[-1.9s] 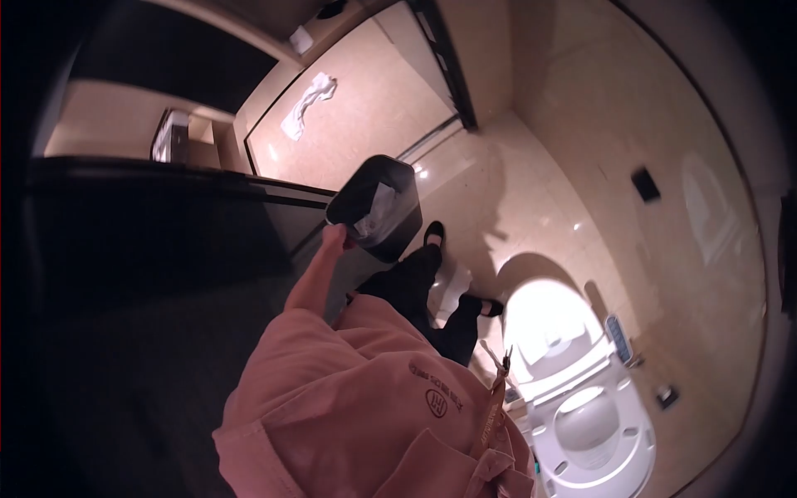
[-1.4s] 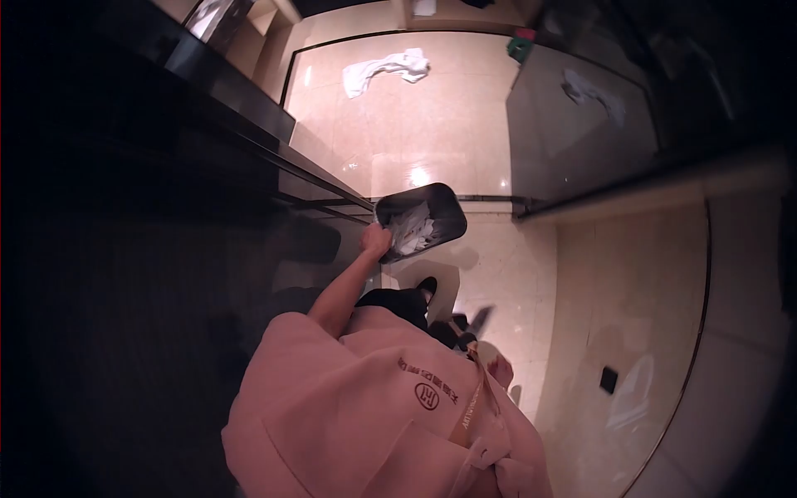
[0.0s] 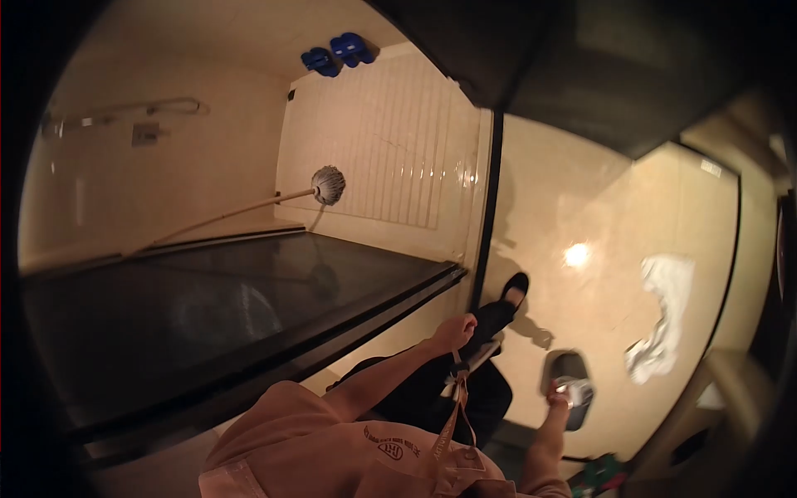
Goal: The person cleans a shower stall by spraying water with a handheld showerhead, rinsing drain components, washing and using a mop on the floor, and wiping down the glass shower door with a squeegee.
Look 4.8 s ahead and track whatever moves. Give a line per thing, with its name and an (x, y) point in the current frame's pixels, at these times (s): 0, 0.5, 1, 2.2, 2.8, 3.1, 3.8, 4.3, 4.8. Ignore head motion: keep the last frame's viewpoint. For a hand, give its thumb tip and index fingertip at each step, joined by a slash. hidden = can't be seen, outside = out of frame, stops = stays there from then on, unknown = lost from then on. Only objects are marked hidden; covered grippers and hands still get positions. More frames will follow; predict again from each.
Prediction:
black trash bin with liner: (568, 388) hidden hidden hidden hidden hidden hidden hidden (578, 363)
chrome handheld showerhead: hidden hidden hidden hidden hidden hidden (263, 15) (270, 19) (285, 22)
left hand: (472, 326)/(473, 323) (415, 252)/(417, 251) (382, 275)/(386, 274) (214, 164)/(216, 164) (187, 138)/(190, 139) (157, 120)/(155, 124) (145, 114)/(153, 113) (238, 71)/(245, 70) (267, 33)/(277, 33)
right hand: (568, 383)/(556, 379) (572, 241)/(567, 243) (488, 80)/(490, 81) (104, 66)/(102, 67) unknown

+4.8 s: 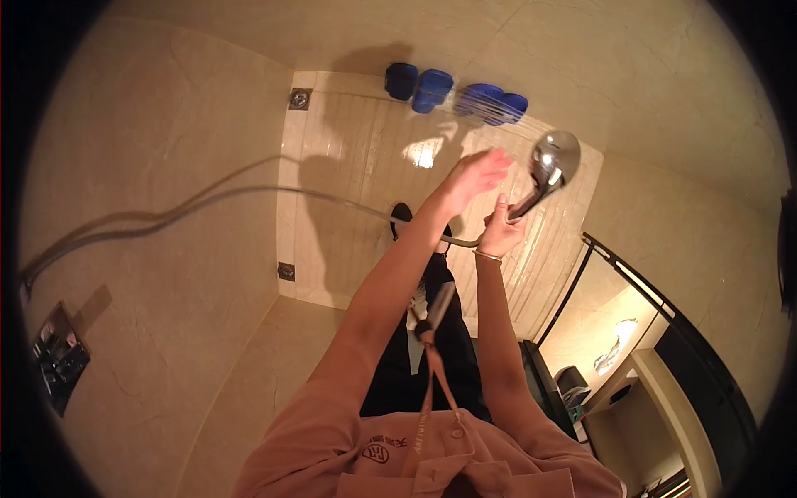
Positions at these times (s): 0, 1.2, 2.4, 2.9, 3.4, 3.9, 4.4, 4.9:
chrome handheld showerhead: (552, 166) (487, 141) (454, 155) (477, 142) (477, 174) (402, 159) (403, 178) (468, 167)
pair of bright blue slippers: (491, 105) (491, 105) (495, 114) (495, 136) (568, 271) (589, 275) stops
pair of dark blue slippers: (417, 86) (417, 86) (417, 86) (417, 86) (417, 86) (417, 86) (426, 95) (503, 197)
left hand: (491, 149)/(502, 152) (484, 195)/(475, 187) (463, 182)/(459, 188) (494, 165)/(487, 173) (462, 191)/(458, 189) (423, 169)/(420, 169) (408, 185)/(406, 181) (462, 186)/(456, 185)
right hand: (506, 197)/(507, 211) (448, 212)/(452, 200) (490, 116)/(495, 113) (516, 141)/(511, 143) (582, 278)/(575, 268) (478, 144)/(483, 125) (421, 98)/(424, 96) (517, 203)/(512, 202)

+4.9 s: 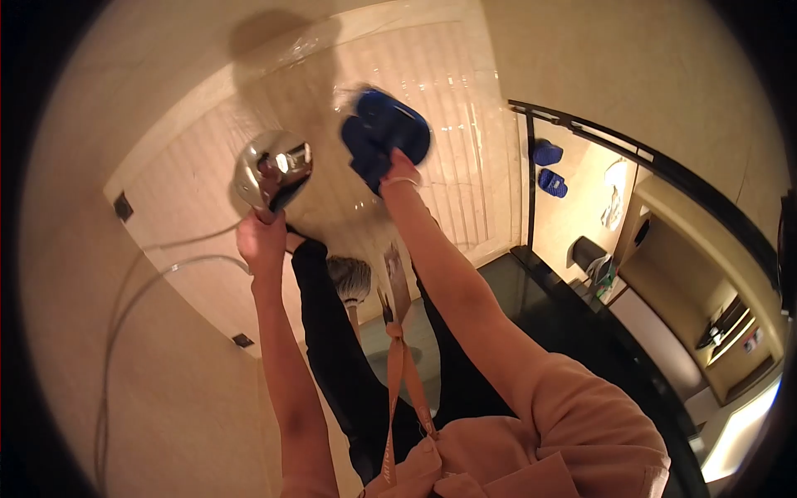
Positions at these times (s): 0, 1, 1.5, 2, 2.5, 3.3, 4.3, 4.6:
chrome handheld showerhead: (273, 174) (531, 69) (513, 73) (387, 60) (260, 128) (276, 390) (239, 342) (227, 325)
pair of dark blue slippers: (385, 137) (527, 189) (527, 189) (527, 189) (527, 189) hidden hidden hidden
round slotted metal drain cover: (123, 207) (123, 207) (123, 207) (123, 207) (123, 207) (123, 207) (132, 231) (165, 286)
left hand: (283, 208)/(275, 214) (509, 82)/(507, 77) (487, 85)/(486, 82) (372, 91)/(370, 89) (270, 166)/(260, 164) (260, 374)/(263, 374) (232, 327)/(237, 329) (224, 312)/(229, 315)
right hand: (398, 144)/(391, 147) (519, 198)/(509, 196) (529, 198)/(519, 195) (509, 188)/(502, 183) (456, 194)/(450, 187) (212, 367)/(210, 357) (127, 244)/(126, 240) (152, 274)/(150, 277)

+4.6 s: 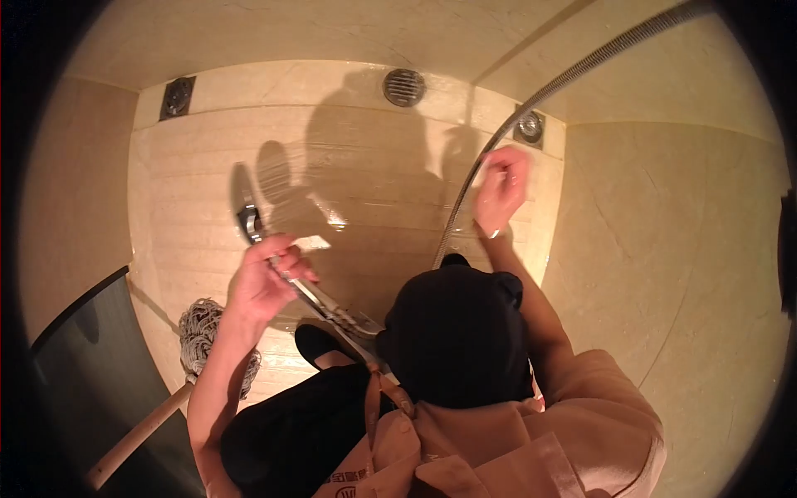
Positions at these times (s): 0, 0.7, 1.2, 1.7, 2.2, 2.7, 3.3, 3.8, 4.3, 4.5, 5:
chrome handheld showerhead: (250, 218) (295, 164) (288, 170) (296, 168) (297, 165) (318, 159) (315, 143) (304, 155) (306, 155) (308, 153) (312, 150)
small perforated metal drain strainer: (529, 126) (528, 124) (529, 123) (405, 137) stops
small round brass drain core: hidden hidden hidden (528, 121) (529, 123) (508, 126) (433, 87) (428, 87) (411, 104) (429, 88) (429, 79)
left hand: (289, 237)/(276, 253) (344, 191)/(337, 202) (335, 193)/(329, 202) (339, 193)/(332, 205) (348, 187)/(341, 200) (362, 192)/(354, 206) (367, 178)/(356, 193) (353, 188)/(344, 203) stops
right hand: (489, 158)/(492, 151) (530, 125)/(536, 126) (529, 124)/(539, 133) (506, 132)/(504, 129) (521, 121)/(528, 125) (500, 130)/(507, 130) (423, 98)/(440, 72) (418, 98)/(437, 70) (405, 106)/(421, 83) (414, 100)/(429, 74) (412, 85)/(436, 51)

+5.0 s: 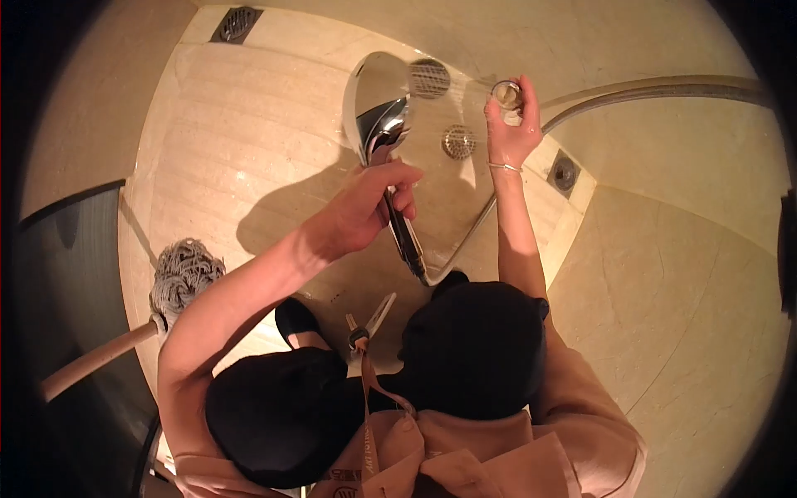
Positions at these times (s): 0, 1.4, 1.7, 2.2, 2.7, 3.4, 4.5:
chrome handheld showerhead: (380, 118) (395, 127) (370, 134) (366, 132) (373, 192) (447, 178) (557, 321)
small perforated metal drain strainer: (458, 142) (475, 102) (465, 127) (515, 124) (538, 156) (558, 166) (566, 264)
small round brass drain core: (506, 95) hidden (394, 158) stops
left hand: (414, 172)/(400, 181) (422, 184)/(410, 192) (407, 185)/(392, 197) (403, 182)/(388, 193) (417, 226)/(410, 239) (465, 244)/(457, 245) (525, 289)/(526, 290)
right hand: (483, 95)/(516, 72) (476, 97)/(465, 105) (464, 128)/(467, 112) (506, 124)/(522, 117) (528, 151)/(549, 148) (558, 153)/(564, 152) (570, 280)/(574, 271)

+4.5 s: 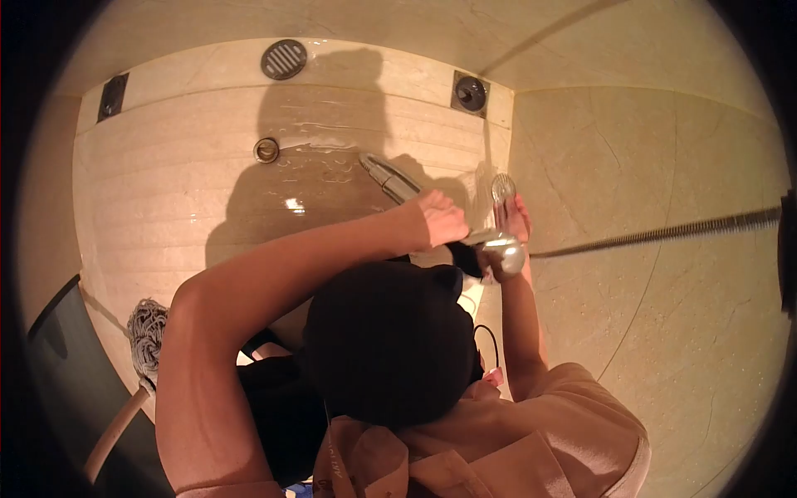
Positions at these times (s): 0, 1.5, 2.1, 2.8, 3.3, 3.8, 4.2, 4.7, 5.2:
chrome handheld showerhead: (496, 258) (205, 139) (193, 161) (165, 174) (159, 168) (168, 164) (164, 160) (168, 188) (101, 258)
round slotted metal drain cover: (284, 59) (284, 59) (284, 59) (264, 59) (243, 94) (216, 148) (230, 145) (289, 152) (284, 161)
small perforated metal drain strainer: (502, 189) (361, 66) (354, 79) (368, 99) (377, 113) stops
left hand: (444, 234)/(446, 234) (249, 178)/(237, 198) (231, 183)/(229, 201) (208, 183)/(212, 201) (198, 173)/(200, 193) (208, 175)/(206, 198) (203, 179)/(197, 200) (204, 198)/(201, 220) (128, 252)/(132, 269)
right hand: (513, 205)/(516, 193) (350, 58)/(341, 61) (332, 85)/(337, 69) (264, 68)/(282, 48) (275, 107)/(276, 87) (261, 80)/(257, 78) (250, 160)/(240, 113) (304, 131)/(314, 100) (246, 118)/(245, 99)

